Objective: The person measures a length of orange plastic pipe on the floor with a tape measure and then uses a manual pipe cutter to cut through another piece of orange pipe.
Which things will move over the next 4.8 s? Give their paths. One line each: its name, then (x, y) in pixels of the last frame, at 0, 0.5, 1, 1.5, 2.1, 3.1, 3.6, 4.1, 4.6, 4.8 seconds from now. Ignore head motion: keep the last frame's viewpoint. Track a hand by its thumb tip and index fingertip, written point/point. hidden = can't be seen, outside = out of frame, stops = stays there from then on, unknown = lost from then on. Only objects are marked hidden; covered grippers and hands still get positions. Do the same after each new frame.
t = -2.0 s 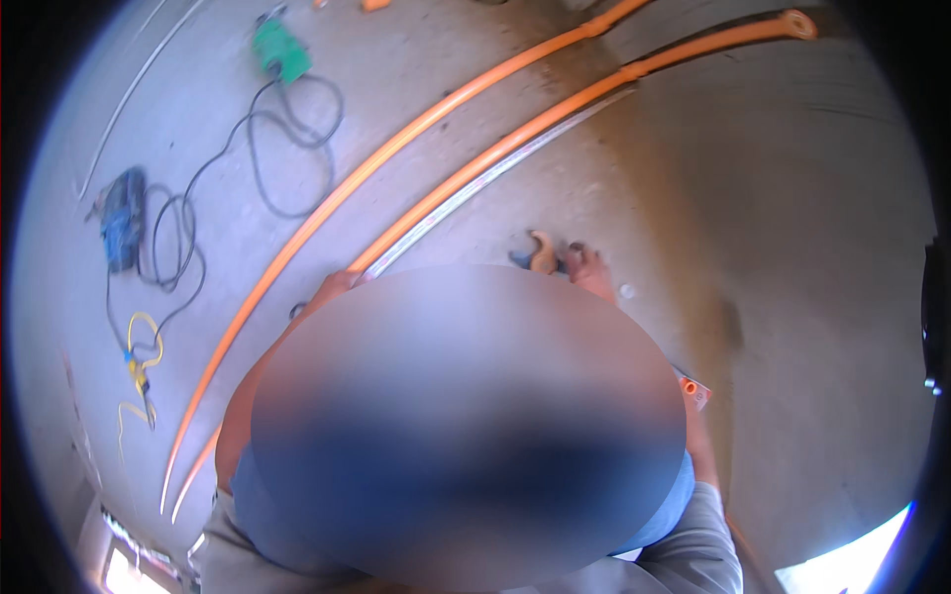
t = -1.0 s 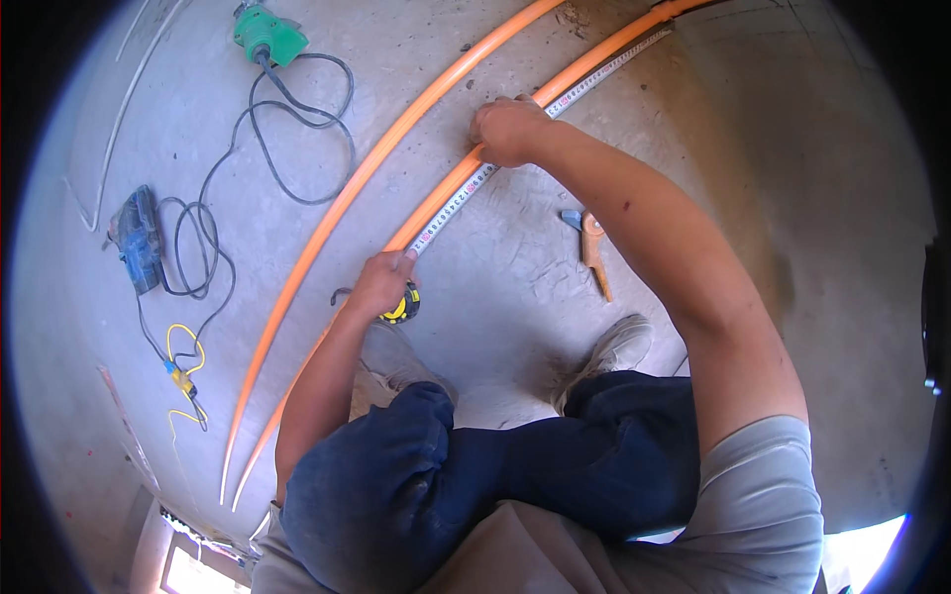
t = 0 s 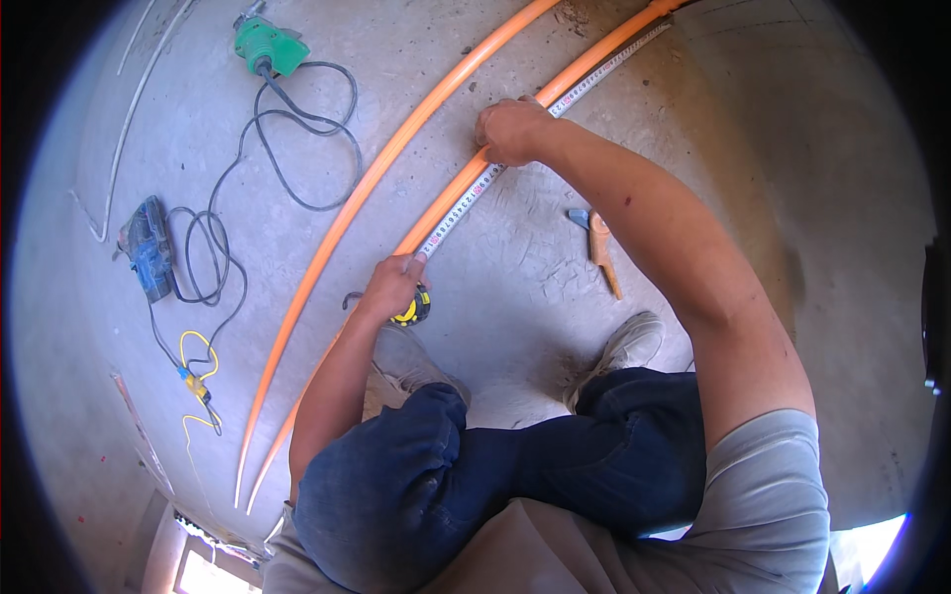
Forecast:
yellow and black tape measure: (413, 306) (413, 307) (414, 307) (413, 308) (426, 339) (472, 372) (477, 367) stops
long orange plastic pipe: (456, 189) (456, 189) (456, 189) (456, 189) (456, 189) (456, 189) (456, 189) (449, 212) (475, 158) (455, 158)
left hand: (422, 251)/(421, 275) (422, 251)/(421, 276) (422, 251)/(421, 276) (421, 252)/(421, 276) (440, 292)/(439, 307) (487, 355)/(485, 345) (489, 346)/(486, 334) (447, 243)/(434, 239) (478, 178)/(453, 169) (481, 170)/(456, 165)

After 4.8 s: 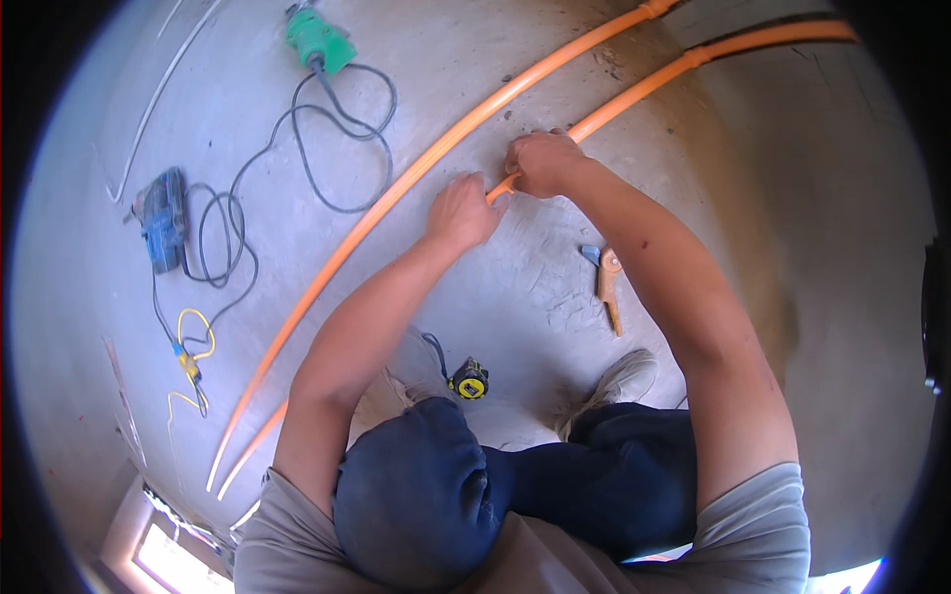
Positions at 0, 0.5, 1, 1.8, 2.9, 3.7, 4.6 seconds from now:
long orange plastic pipe: (410, 177) (410, 177) (410, 177) (410, 177) (410, 177) (444, 145) (468, 124)
long orange plastic pipe: (499, 190) (500, 188) (498, 189) (498, 188) (497, 188) (512, 190) (464, 235)
left hand: (504, 197)/(481, 188) (508, 190)/(481, 192) (508, 191)/(483, 193) (507, 192)/(482, 192) (504, 193)/(482, 191) (413, 186)/(398, 176) (409, 187)/(397, 177)
right hand: (524, 181)/(519, 174) (522, 181)/(521, 173) (521, 180)/(517, 171) (522, 181)/(518, 172) (524, 187)/(519, 171) (531, 179)/(525, 168) (643, 197)/(641, 187)

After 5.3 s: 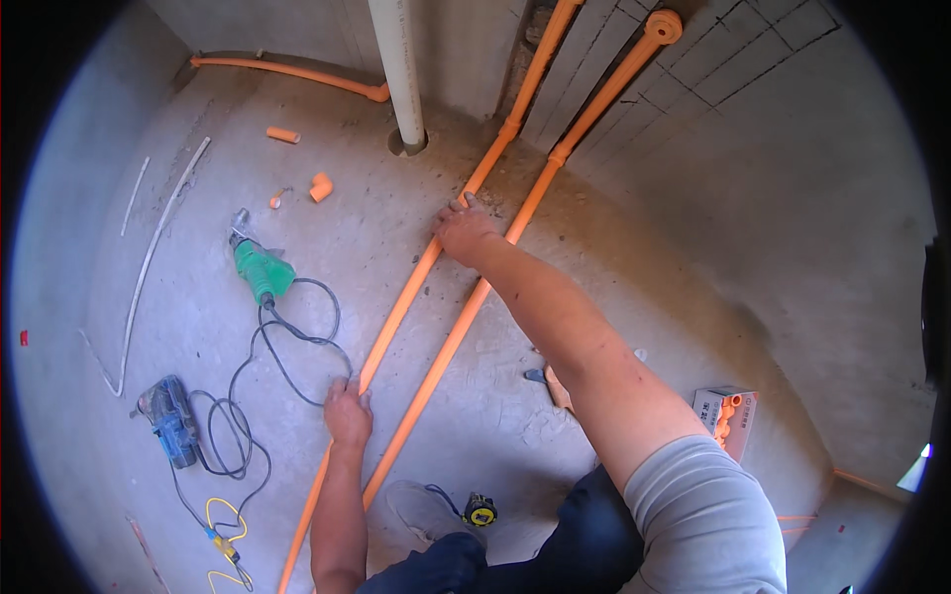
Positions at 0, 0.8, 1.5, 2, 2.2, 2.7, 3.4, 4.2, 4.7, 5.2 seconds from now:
yellow and black tape measure: (480, 511) (480, 511) (480, 511) (489, 514) (490, 516) (493, 437) (484, 456) (374, 490) (369, 471) (365, 463)
long orange plastic pipe: (400, 309) (399, 312) (373, 386) (363, 414) stops
left hand: (366, 391)/(357, 376) (365, 390)/(357, 372) (373, 387)/(359, 371) (484, 512)/(489, 497) (485, 509)/(486, 499) (501, 441)/(479, 412) (484, 434)/(481, 431) (370, 456)/(375, 470) (366, 434)/(370, 449) (357, 424)/(360, 441)
right hand: (448, 231)/(442, 223) (449, 237)/(443, 229) (532, 307)/(520, 285) (527, 453)/(522, 440) (523, 459)/(519, 443) (492, 435)/(492, 424) (493, 430)/(498, 416) (483, 255)/(484, 261) (565, 352)/(568, 328) (563, 406)/(578, 344)

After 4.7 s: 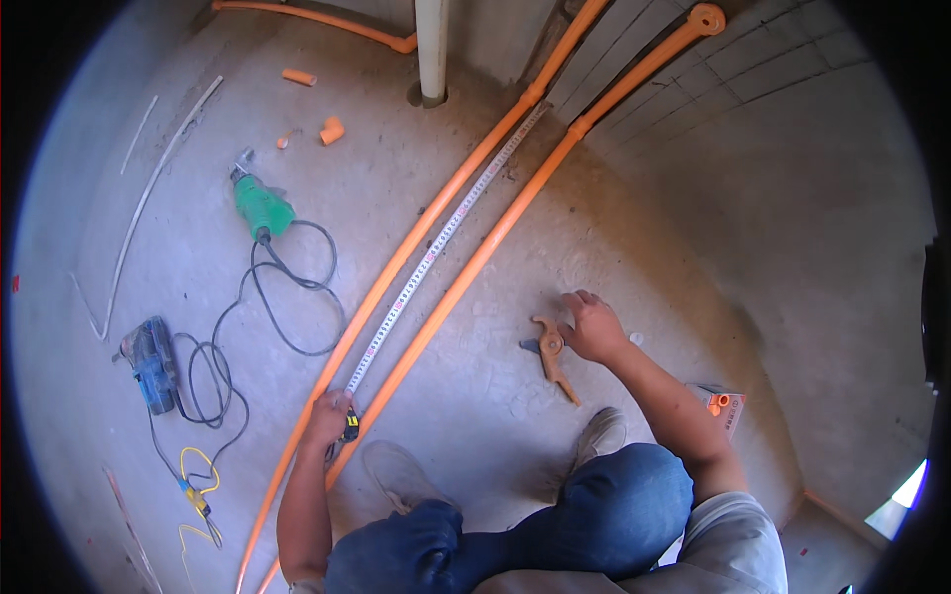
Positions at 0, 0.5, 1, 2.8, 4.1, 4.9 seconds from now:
yellow and black tape measure: (348, 428) (344, 419) (345, 416) (346, 418) (465, 485) (466, 465)
left hand: (348, 388)/(351, 405) (340, 377)/(342, 395) (343, 375)/(344, 392) (342, 378)/(347, 400) (478, 466)/(476, 448) (394, 299)/(379, 287)
right hand: (562, 324)/(567, 300) (553, 380)/(575, 318) (524, 318)/(517, 282) (409, 257)/(404, 250) (412, 264)/(408, 252) (412, 264)/(408, 257)

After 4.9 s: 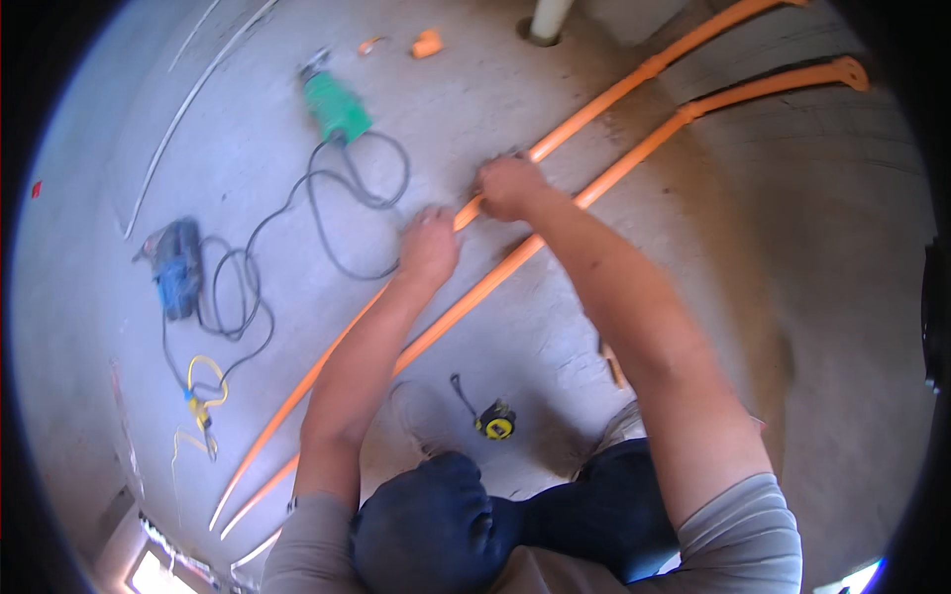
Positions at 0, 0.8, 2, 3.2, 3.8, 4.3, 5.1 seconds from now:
orange pipe cutter: (611, 361) (611, 361) (611, 361) (616, 326) (519, 257) (494, 243) (488, 238)
long orange plastic pipe: (461, 220) (448, 215) (459, 215) (458, 209) (471, 204) (469, 215) (466, 220)
left hand: (461, 233)/(448, 217) (462, 223)/(447, 211) (470, 212)/(452, 211) stops
right hand: (490, 200)/(485, 192) (482, 202)/(481, 189) (487, 203)/(486, 194) (612, 357)/(641, 311) (530, 277)/(543, 275) (511, 266)/(527, 262) (503, 261)/(515, 258)

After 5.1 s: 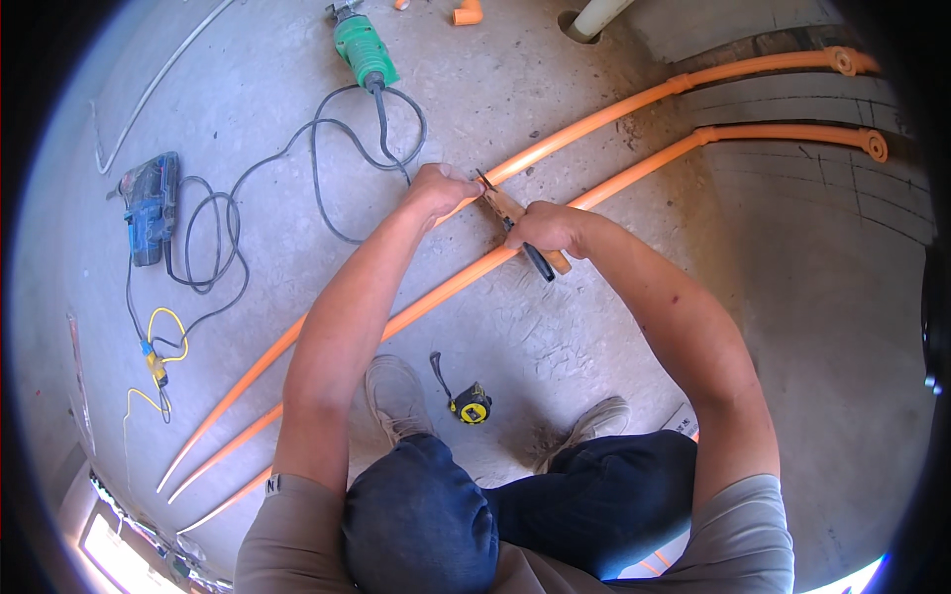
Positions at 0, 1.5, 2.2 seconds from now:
left hand: (483, 187)/(466, 185) (472, 201)/(454, 196) (470, 204)/(452, 198)

